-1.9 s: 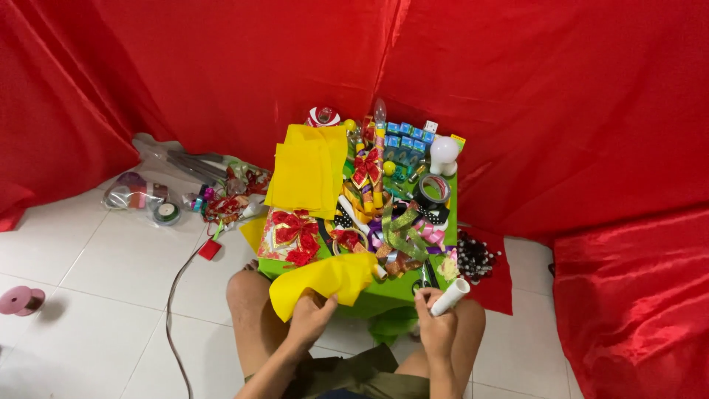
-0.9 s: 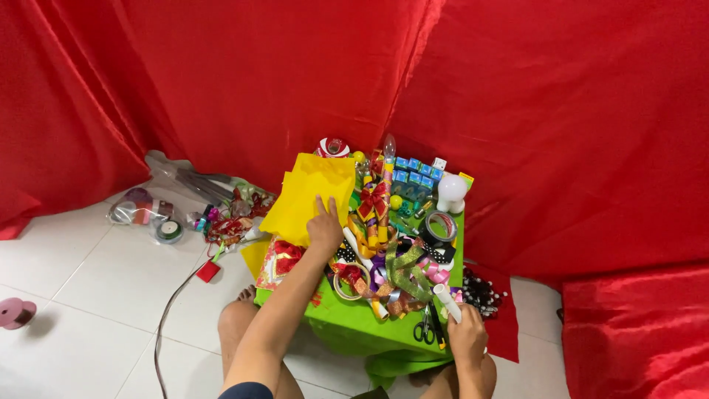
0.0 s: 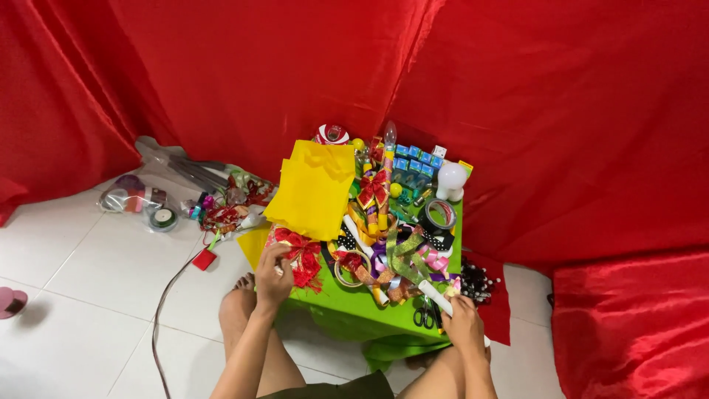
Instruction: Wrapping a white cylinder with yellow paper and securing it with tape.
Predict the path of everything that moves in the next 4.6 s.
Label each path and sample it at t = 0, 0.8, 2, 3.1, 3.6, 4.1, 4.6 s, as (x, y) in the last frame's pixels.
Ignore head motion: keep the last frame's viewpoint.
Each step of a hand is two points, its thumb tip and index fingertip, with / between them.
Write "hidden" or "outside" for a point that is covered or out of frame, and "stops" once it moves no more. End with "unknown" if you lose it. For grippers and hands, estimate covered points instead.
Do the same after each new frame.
white cylinder: (454, 314) (380, 248) (372, 240) stops
yellow tube with pink glitter ribbon: (385, 188) (385, 188) (387, 189) (380, 353) (333, 328) (326, 299) (312, 274)
clear candle-shaped bulb: (390, 134) (390, 134) (390, 134) (410, 325) (417, 339) (425, 315) (459, 309)
small teal bulb socket: hidden hidden hidden (395, 339) (398, 341) (393, 306) (462, 283)
left hand: (282, 257)/(289, 249) (250, 277)/(249, 265) (237, 275)/(236, 266) (385, 364)/(390, 349) (373, 338)/(374, 328) (363, 307)/(364, 296) (326, 241)/(320, 245)
right hand: (445, 311)/(449, 300) (371, 248)/(379, 229) (387, 175)/(389, 171) (376, 361)/(378, 340) (433, 346)/(423, 323) (409, 320)/(413, 305) (470, 301)/(460, 297)

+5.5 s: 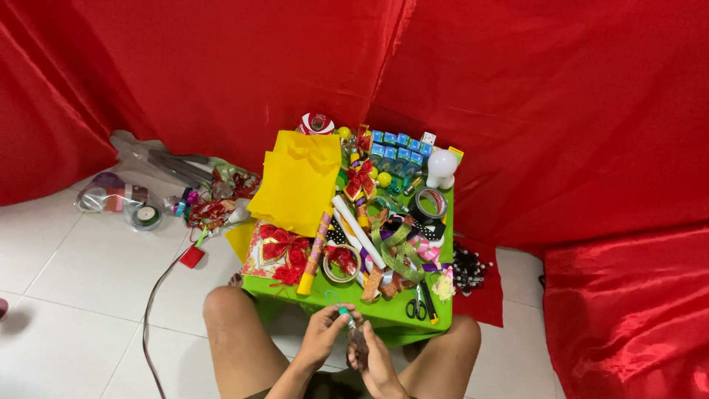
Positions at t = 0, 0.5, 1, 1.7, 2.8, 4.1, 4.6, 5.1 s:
yellow tube with pink glitter ribbon: (316, 252) (316, 252) (316, 252) (316, 252) (316, 252) (316, 252) (315, 254) (337, 239)
clear candle-shaped bulb: (357, 340) (353, 339) (359, 329) (362, 293) (420, 186) hidden hidden hidden
small teal bulb socket: (343, 313) (326, 315) (315, 308) (347, 296) hidden hidden hidden hidden
left hand: (349, 315)/(355, 306) (336, 308)/(327, 320) (328, 302)/(316, 313) (352, 314)/(341, 284) (238, 289)/(237, 282) (235, 293)/(236, 287) stops
right hand: (365, 324)/(349, 333) (339, 349)/(358, 333) (350, 339)/(360, 326) (349, 299)/(351, 278) (415, 192)/(420, 176) (327, 227)/(339, 225) (318, 228)/(336, 225) (350, 219)/(355, 213)

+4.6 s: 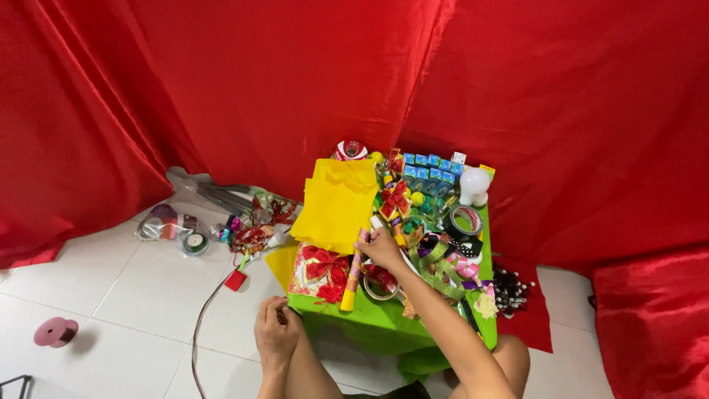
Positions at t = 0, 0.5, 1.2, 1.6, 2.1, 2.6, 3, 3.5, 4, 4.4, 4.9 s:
yellow tube with pink glitter ribbon: (356, 267) (377, 251) (381, 284) (368, 292) (372, 293) (376, 297) (382, 293) (378, 301) (367, 300) (357, 311) (350, 310)
left hand: (283, 308)/(285, 302) (284, 310)/(286, 302) (385, 307)/(392, 298) (384, 315)/(387, 301) (391, 322)/(390, 300) (394, 324)/(394, 303) (395, 323)/(395, 297) (394, 317)/(392, 308) (395, 324)/(387, 306) (380, 331)/(371, 311) (371, 327)/(361, 309)
right hand: (356, 244)/(373, 240) (387, 233)/(391, 227) (407, 298)/(412, 283) (393, 328)/(400, 315) (403, 326)/(403, 320) (405, 330)/(404, 321) (413, 327)/(409, 319) (403, 333)/(408, 319) (411, 325)/(408, 324) (460, 308)/(460, 303) (486, 312)/(484, 299)

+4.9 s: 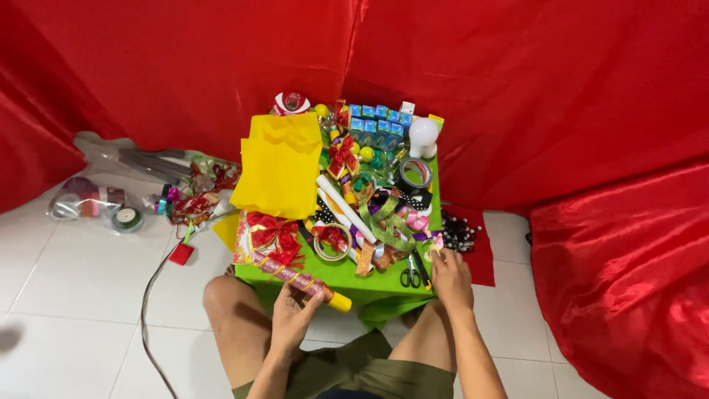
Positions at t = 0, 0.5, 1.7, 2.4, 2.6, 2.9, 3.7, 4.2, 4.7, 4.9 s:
yellow tube with pink glitter ribbon: (297, 279) (314, 284) (318, 289) (316, 291) (319, 293) (322, 288) (304, 288) (310, 286) (298, 294) (285, 290)
left hand: (320, 293)/(310, 276) (336, 293)/(328, 273) (336, 301)/(335, 284) (339, 303)/(338, 288) (341, 304)/(341, 292) (342, 302)/(340, 292) (324, 299)/(322, 287) (327, 296)/(327, 282) (317, 302)/(317, 286) (301, 298)/(301, 286)
right hand: (435, 264)/(432, 252) (371, 291)/(359, 282) (378, 285)/(355, 298) (353, 302)/(351, 294) (353, 303)/(353, 298) (353, 304)/(355, 304) (436, 252)/(437, 253) (388, 281)/(393, 261) (351, 287)/(348, 286) (374, 244)/(371, 240)

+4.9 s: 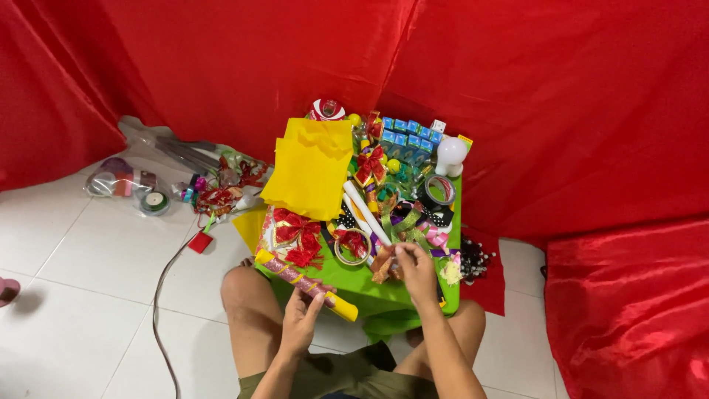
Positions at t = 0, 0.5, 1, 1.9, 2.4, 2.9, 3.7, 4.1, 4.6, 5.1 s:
yellow tube with pink glitter ribbon: (306, 285) (318, 280) (333, 281) (339, 282) (335, 289) (337, 289) (339, 293) (334, 288) (328, 289) (327, 284)
left hand: (321, 294)/(321, 283) (330, 291)/(333, 275) (354, 300)/(351, 276) (358, 303)/(353, 280) (357, 306)/(354, 284) (358, 306)/(356, 287) (363, 305)/(358, 292) (359, 303)/(354, 286) (345, 302)/(343, 289) (343, 294)/(341, 281)
right hand: (397, 251)/(393, 247) (354, 311)/(346, 296) (369, 310)/(367, 295) (363, 309)/(363, 303) (366, 306)/(368, 302) (370, 305)/(370, 302) (375, 299)/(376, 298) (382, 295)/(381, 293) (459, 264)/(459, 261) (448, 272)/(449, 263)

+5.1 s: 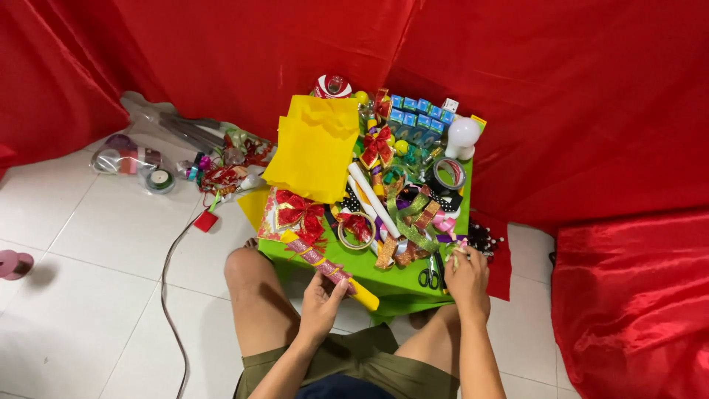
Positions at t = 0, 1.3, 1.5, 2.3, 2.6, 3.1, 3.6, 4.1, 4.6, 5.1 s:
yellow tube with pink glitter ribbon: (329, 270) (348, 279) (341, 285) (345, 289) (345, 288) (340, 289) (322, 297) (330, 287) (339, 285) (357, 270)
left hand: (345, 282)/(343, 268) (320, 278)/(309, 243) (329, 276)/(325, 250) (360, 291)/(350, 261) (358, 287)/(350, 261) (356, 286)/(350, 261) (325, 272)/(328, 255) (302, 252)/(311, 237) (310, 252)/(318, 239) (331, 265)/(324, 239)
right hand: (453, 260)/(455, 250) (366, 311)/(368, 297) (360, 314)/(366, 290) (360, 289)/(357, 283) (362, 289)/(361, 283) (374, 297)/(374, 297) (455, 257)/(456, 259) (448, 257)/(465, 254) (373, 308)/(356, 312) (376, 307)/(373, 290)

